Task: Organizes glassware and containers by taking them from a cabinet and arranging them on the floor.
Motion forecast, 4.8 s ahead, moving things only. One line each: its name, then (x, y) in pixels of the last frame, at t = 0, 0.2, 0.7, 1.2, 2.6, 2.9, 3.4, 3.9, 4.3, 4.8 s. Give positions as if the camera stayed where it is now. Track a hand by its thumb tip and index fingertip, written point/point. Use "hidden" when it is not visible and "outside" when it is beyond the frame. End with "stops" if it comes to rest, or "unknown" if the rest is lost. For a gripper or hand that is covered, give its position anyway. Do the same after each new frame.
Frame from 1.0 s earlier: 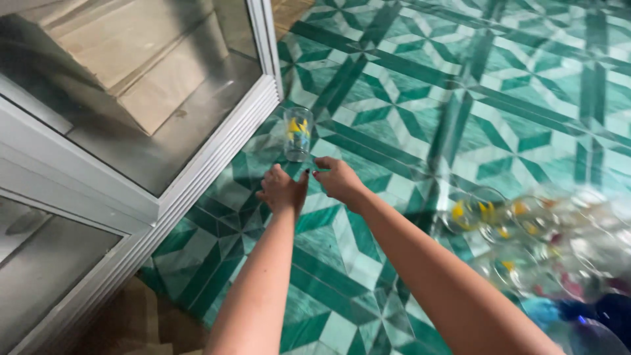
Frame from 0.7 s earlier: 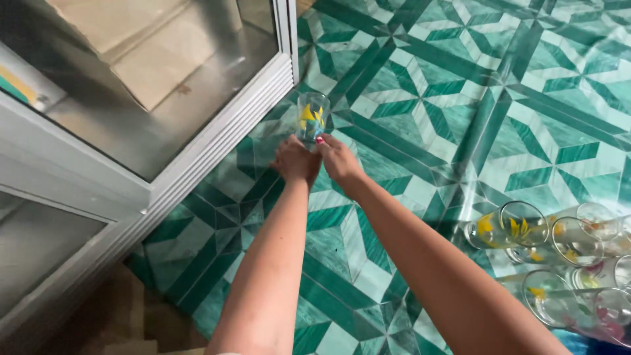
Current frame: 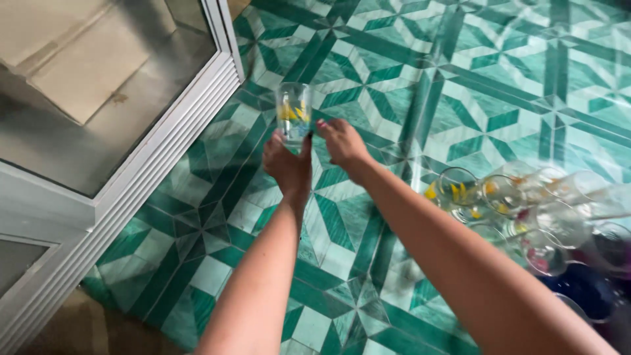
clear drinking glass with yellow flower print: (294, 115) (338, 115) (473, 163) outside outside outside outside outside outside outside
left hand: (308, 136)/(278, 135) (344, 144)/(310, 124) (455, 193)/(440, 150) (630, 249)/(613, 217) outside outside outside outside outside/(626, 323) outside
right hand: (319, 120)/(319, 131) (387, 82)/(365, 123) (485, 156)/(491, 171) outside outside outside outside outside outside outside

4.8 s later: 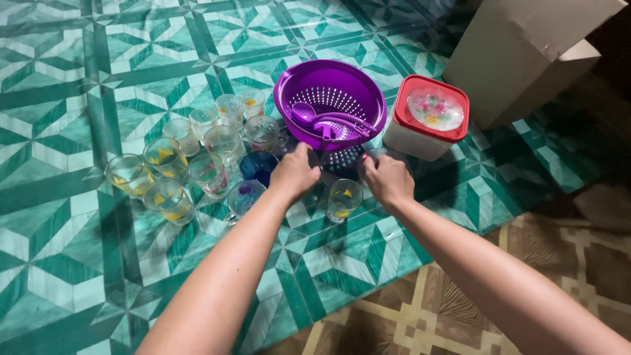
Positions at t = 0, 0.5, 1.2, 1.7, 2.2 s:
left hand: (321, 169)/(309, 150) (297, 89)/(293, 90) (192, 30)/(200, 39) outside unknown
right hand: (365, 156)/(375, 169) (363, 85)/(357, 109) outside outside unknown

